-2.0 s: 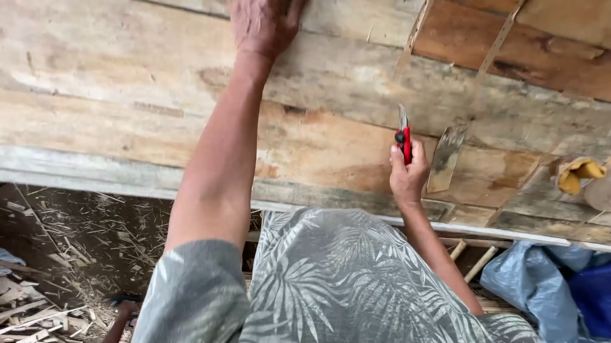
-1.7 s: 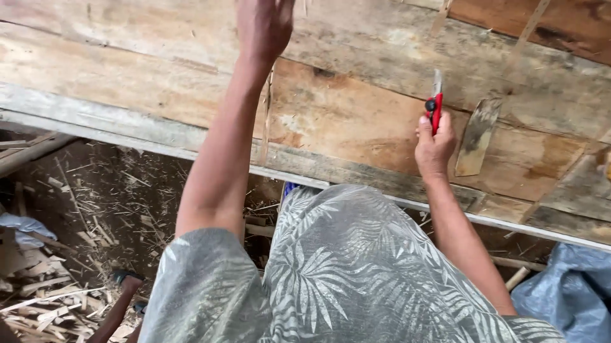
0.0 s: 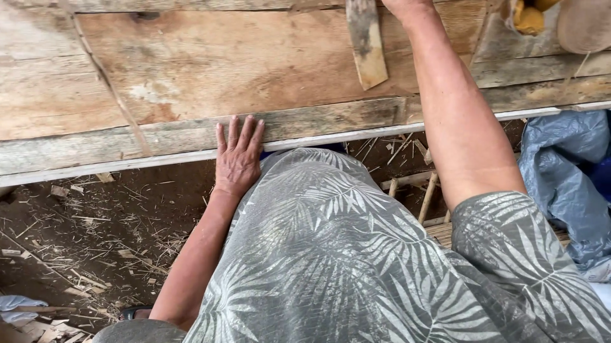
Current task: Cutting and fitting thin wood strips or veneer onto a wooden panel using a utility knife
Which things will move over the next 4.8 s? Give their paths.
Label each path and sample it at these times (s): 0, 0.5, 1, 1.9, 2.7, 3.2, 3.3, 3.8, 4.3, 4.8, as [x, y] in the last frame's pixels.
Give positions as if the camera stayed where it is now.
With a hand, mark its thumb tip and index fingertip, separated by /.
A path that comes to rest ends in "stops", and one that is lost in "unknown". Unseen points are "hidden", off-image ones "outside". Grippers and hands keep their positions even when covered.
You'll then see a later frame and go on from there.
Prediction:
small wood veneer strip: [366, 40] [366, 40] [361, 27] [332, 27] [322, 34] stops
large roll of brown paper tape: [585, 21] [585, 21] [585, 21] [585, 21] [580, 6] [573, 8] [579, 10] outside outside outside
left hand: [263, 148]/[262, 122] [247, 118]/[219, 106] [195, 119]/[188, 108] [259, 115]/[242, 88] [314, 93]/[325, 60] [333, 104]/[342, 72] [313, 112]/[320, 76] [200, 118]/[174, 101] [163, 106]/[137, 82] [204, 58]/[168, 25]

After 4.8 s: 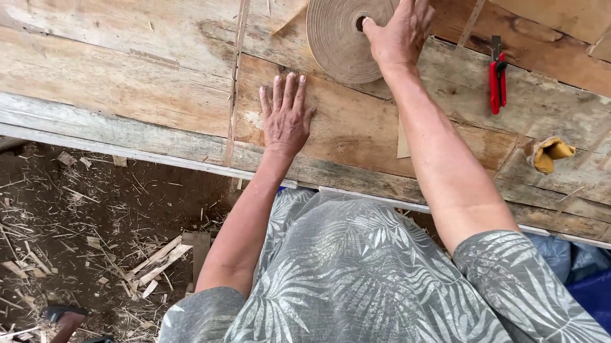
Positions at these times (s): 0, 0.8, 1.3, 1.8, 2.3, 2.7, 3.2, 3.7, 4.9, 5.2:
red utility knife: [497, 76] [497, 76] [497, 71] [471, 59] [301, 62] [295, 62] [294, 65] [300, 70] hidden hidden
left hand: [316, 107]/[302, 77] [301, 23]/[295, 9] [292, 26]/[294, 24] [279, 58]/[276, 54] [274, 60]/[269, 58] [276, 49]/[264, 54] [275, 48]/[267, 52] [274, 50]/[269, 51] [275, 55]/[271, 58] [265, 67]/[261, 67]
right hand: [366, 22]/outside [357, 4]/outside [483, 87]/[509, 62] [466, 67]/[469, 60] [314, 83]/[302, 55] [316, 80]/[300, 54] [317, 82]/[299, 56] [322, 87]/[305, 64] [283, 65]/[276, 28] [282, 65]/[278, 28]

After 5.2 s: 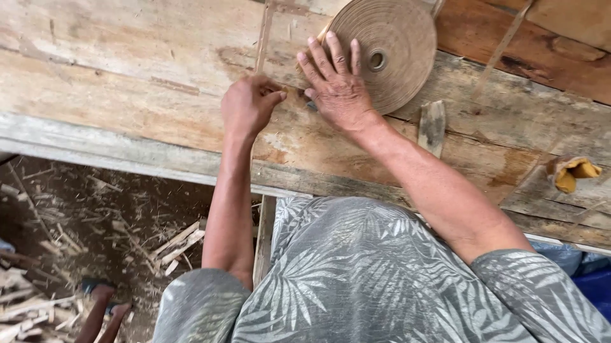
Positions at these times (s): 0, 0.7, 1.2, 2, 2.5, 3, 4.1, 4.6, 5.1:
short piece of brown paper tape: [285, 91] [380, 184] [521, 194] [552, 166] hidden hidden [583, 167] [587, 183] [443, 200]
left hand: [282, 92]/[278, 91] [385, 192]/[376, 121] [469, 195]/[484, 163] [551, 160]/[572, 148] [543, 176]/[555, 153] [535, 178]/[558, 150] [533, 162]/[557, 146] [478, 181]/[495, 173] [349, 172]/[354, 150]
right hand: [300, 91]/[295, 54] [388, 170]/[382, 169] [532, 192]/[529, 192] [546, 170]/[553, 171] [541, 172]/[548, 170] [538, 174]/[550, 175] [596, 168]/[599, 170] [597, 189]/[599, 188] [453, 202]/[459, 201]

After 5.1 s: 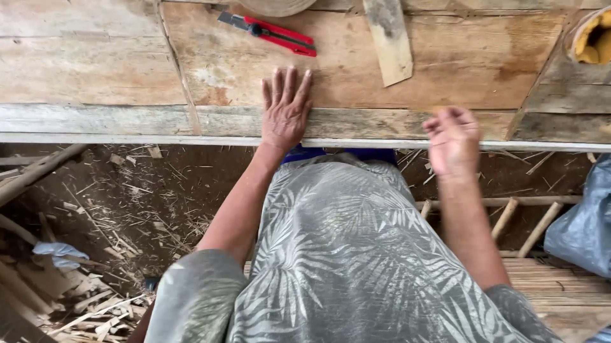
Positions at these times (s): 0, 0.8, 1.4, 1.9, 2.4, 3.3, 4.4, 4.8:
short piece of brown paper tape: [430, 111] [327, 115] [321, 111] [320, 111] [319, 111] hidden hidden hidden
left hand: [310, 101]/[309, 72] [304, 106]/[303, 75] [316, 108]/[302, 73] [314, 107]/[302, 72] [313, 107]/[302, 72] [307, 111]/[300, 72] [297, 111]/[295, 87] [263, 64]/[251, 41]
right hand: [442, 110]/[450, 107] [338, 114]/[342, 113] [332, 108]/[336, 108] [332, 108]/[336, 109] [328, 117]/[328, 109] [311, 136]/[320, 111] [329, 123]/[344, 93] [336, 119]/[338, 97]

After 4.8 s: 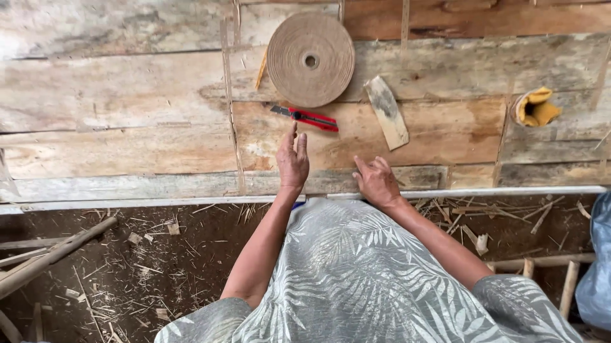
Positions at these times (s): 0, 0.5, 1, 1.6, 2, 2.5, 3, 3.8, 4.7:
small wood veneer strip: [387, 112] [387, 112] [387, 112] [387, 112] [387, 112] [388, 105] [423, 131] [392, 139] [393, 139]
large roll of brown paper tape: [310, 60] [311, 62] [321, 68] [319, 63] [199, 66] [175, 66] [167, 78] stops
left hand: [303, 135]/[294, 121] [289, 77]/[269, 74] [289, 67]/[268, 71] [283, 65]/[283, 73] [185, 75]/[190, 77] [167, 63]/[175, 77] [212, 73]/[188, 75] [354, 189]/[356, 175] [446, 162]/[447, 150]
right hand: [354, 176]/[355, 159] [358, 92]/[370, 66] [360, 68]/[376, 55] [348, 58]/[356, 50] [335, 101]/[335, 87] [388, 125]/[406, 102] [427, 140]/[434, 127] [396, 163]/[403, 151] [527, 171]/[536, 161]

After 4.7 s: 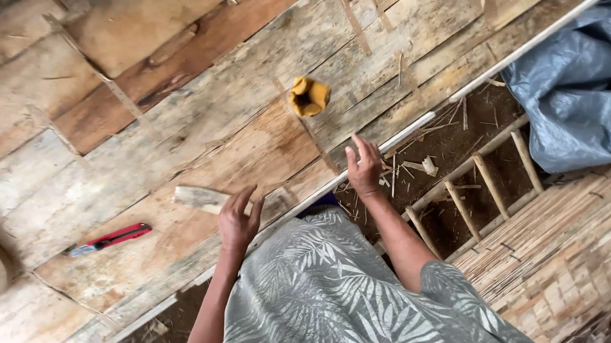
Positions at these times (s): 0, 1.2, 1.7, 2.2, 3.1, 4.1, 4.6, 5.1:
small wood veneer strip: [205, 200] [205, 200] [205, 200] [205, 200] [205, 200] [225, 190] [228, 190] [221, 200]
left hand: [264, 199]/[257, 188] [284, 133]/[265, 120] [276, 153]/[262, 141] [237, 231]/[224, 226] [259, 308]/[253, 297] [160, 305]/[144, 299] [152, 303]/[129, 294] [146, 304]/[125, 296]
right hand: [350, 150]/[351, 137] [342, 68]/[347, 42] [353, 58]/[348, 44] [305, 174]/[300, 156] [302, 208]/[301, 204] [257, 201]/[250, 189] [254, 196]/[250, 189] [248, 200]/[245, 194]

